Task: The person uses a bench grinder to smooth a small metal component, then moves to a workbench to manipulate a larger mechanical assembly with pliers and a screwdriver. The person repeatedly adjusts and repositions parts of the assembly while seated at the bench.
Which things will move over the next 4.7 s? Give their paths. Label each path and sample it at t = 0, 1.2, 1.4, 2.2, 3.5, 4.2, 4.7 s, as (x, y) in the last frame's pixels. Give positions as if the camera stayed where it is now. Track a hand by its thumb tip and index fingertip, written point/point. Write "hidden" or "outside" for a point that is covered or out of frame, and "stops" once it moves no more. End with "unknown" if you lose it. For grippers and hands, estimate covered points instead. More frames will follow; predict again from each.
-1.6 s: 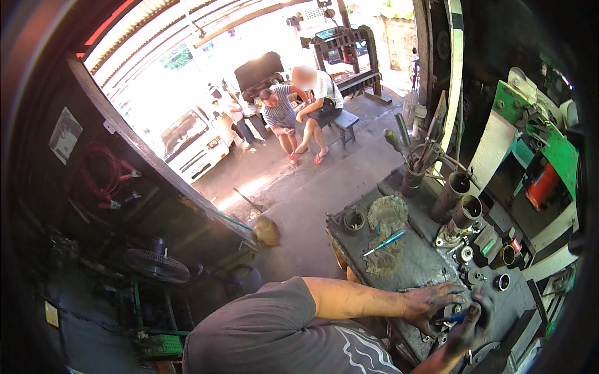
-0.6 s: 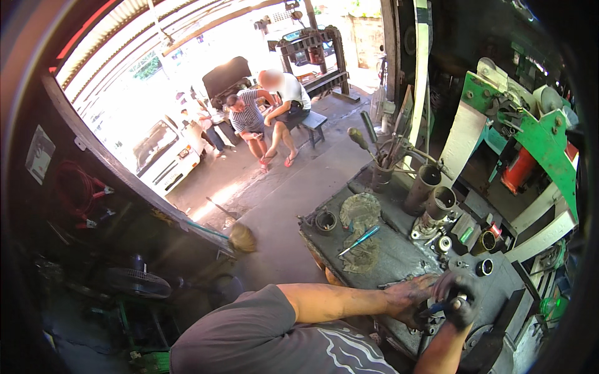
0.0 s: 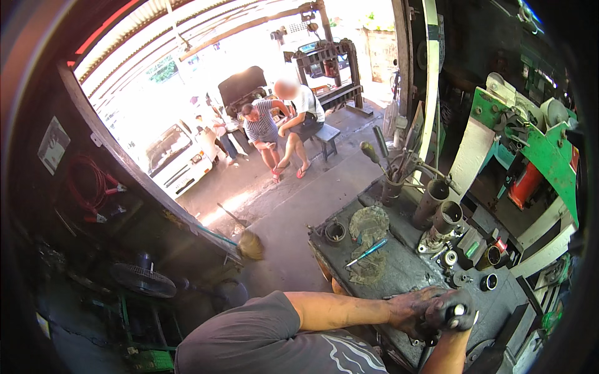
large blue-handled screwdriver with metal cap: (447, 316) (443, 325) (440, 314) (446, 320) (440, 317) (439, 327) (448, 323)
right hand: (449, 326)/(438, 307) (464, 310)/(454, 304) (444, 317)/(438, 293) (452, 315)/(444, 304) (448, 308)/(442, 289) (464, 319)/(454, 315) (438, 329)/(432, 328)

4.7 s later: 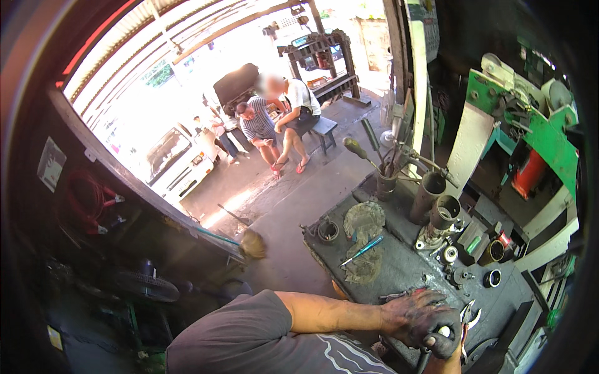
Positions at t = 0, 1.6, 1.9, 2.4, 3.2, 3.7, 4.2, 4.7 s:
metal alternator with pulley and fan: (417, 331) (429, 327) (436, 322) (436, 311) (428, 316) (428, 316) (423, 336) (419, 342)
large blue-handled screwdriver with metal cap: (438, 334) (449, 333) (445, 341) (448, 330) (470, 362) (468, 353) (469, 343) (464, 347)
left hand: (414, 340)/(446, 308) (410, 343)/(442, 314) (416, 343)/(447, 307) (423, 341)/(427, 285) (405, 341)/(439, 292) (405, 341)/(439, 290) (432, 341)/(443, 338) (438, 341)/(447, 335)
right hand: (425, 341)/(422, 337) (464, 321)/(449, 330) (479, 330)/(467, 334) (433, 327)/(449, 308) (500, 349)/(489, 342) (483, 336)/(474, 332) (466, 330)/(480, 317) (453, 349)/(474, 335)

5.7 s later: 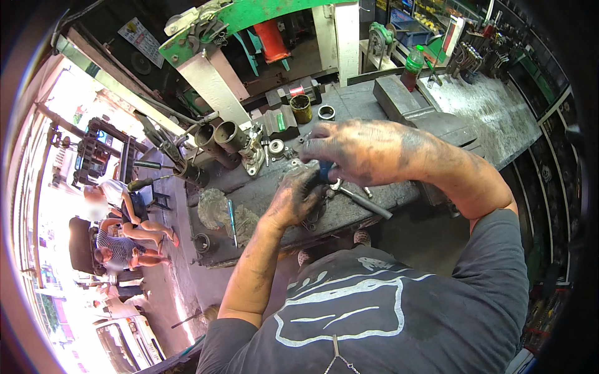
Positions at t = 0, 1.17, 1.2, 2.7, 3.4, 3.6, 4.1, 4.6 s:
large blue-handled screwdriver with metal cap: (325, 169) (332, 164) (331, 170) (329, 168) (333, 158) (339, 153) (335, 162) (338, 161)
left hand: (324, 193)/(322, 175) (326, 194)/(325, 167) (328, 192)/(326, 163) (322, 193)/(322, 178) (329, 188)/(327, 166) (333, 189)/(331, 159) (338, 187)/(335, 157) (335, 185)/(334, 155)
right hand: (314, 182)/(318, 151) (333, 171)/(334, 152) (329, 172)/(332, 152) (319, 176)/(333, 155) (329, 167)/(327, 144) (343, 161)/(342, 143) (338, 164)/(338, 148) (343, 158)/(341, 143)

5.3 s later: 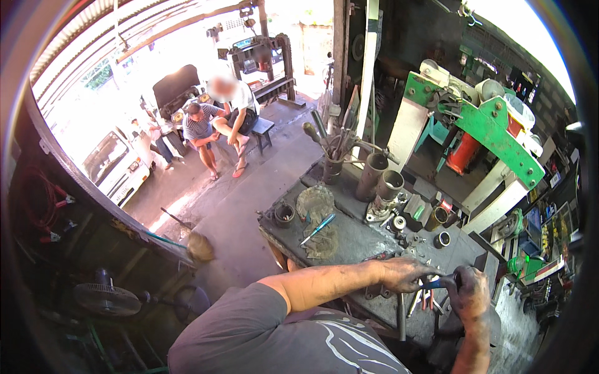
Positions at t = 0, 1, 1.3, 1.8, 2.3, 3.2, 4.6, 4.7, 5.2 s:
metal alternator with pulley and fan: (391, 286) (395, 286) (403, 275) (399, 272) (400, 274) stops
left hand: (416, 289)/(439, 272) (412, 295)/(432, 278) (402, 288)/(422, 259) (398, 286)/(409, 253) (397, 289)/(408, 256) (399, 290)/(410, 259) (398, 294)/(409, 260) stops
right hand: (443, 284)/(454, 278) (440, 287)/(449, 279) (428, 290)/(439, 280) (436, 294)/(434, 289) (445, 281)/(436, 279) (446, 290)/(437, 287) (437, 296)/(431, 298) (435, 298)/(430, 298) (424, 277)/(421, 282)

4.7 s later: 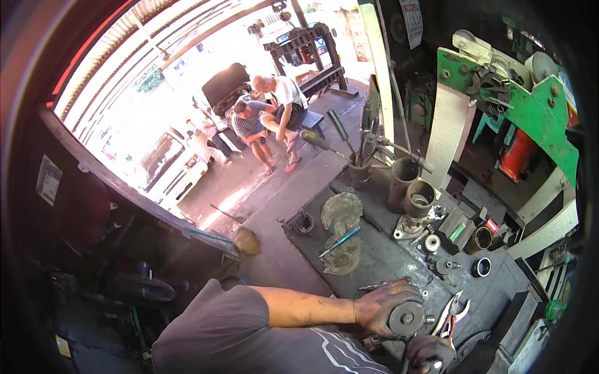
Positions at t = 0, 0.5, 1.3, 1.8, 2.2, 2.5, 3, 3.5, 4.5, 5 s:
metal alternator with pulley and fan: (404, 318) (403, 319) (400, 308) (400, 303) (401, 311) (401, 314) (400, 315) (401, 315) (405, 320) (406, 319)
large blue-handled screwdriver with metal cap: (430, 361) (444, 347) (461, 327) (429, 303) (427, 330) (443, 341) (446, 357) (442, 359) (440, 346) (442, 345)
left hand: (397, 335)/(420, 298) (393, 336)/(418, 299) (374, 333)/(387, 276) (377, 327)/(392, 277) (369, 315)/(418, 284) (384, 329)/(418, 297) (385, 328)/(418, 296) (387, 328)/(419, 297) (424, 331)/(443, 323) (427, 330)/(444, 322)
right hand: (411, 368)/(413, 361) (410, 338)/(410, 339) (446, 321)/(456, 312) (426, 289)/(424, 283) (426, 323)/(423, 318) (447, 340)/(448, 335) (466, 353)/(460, 343) (455, 357)/(451, 345) (439, 354)/(461, 346) (439, 353)/(454, 348)

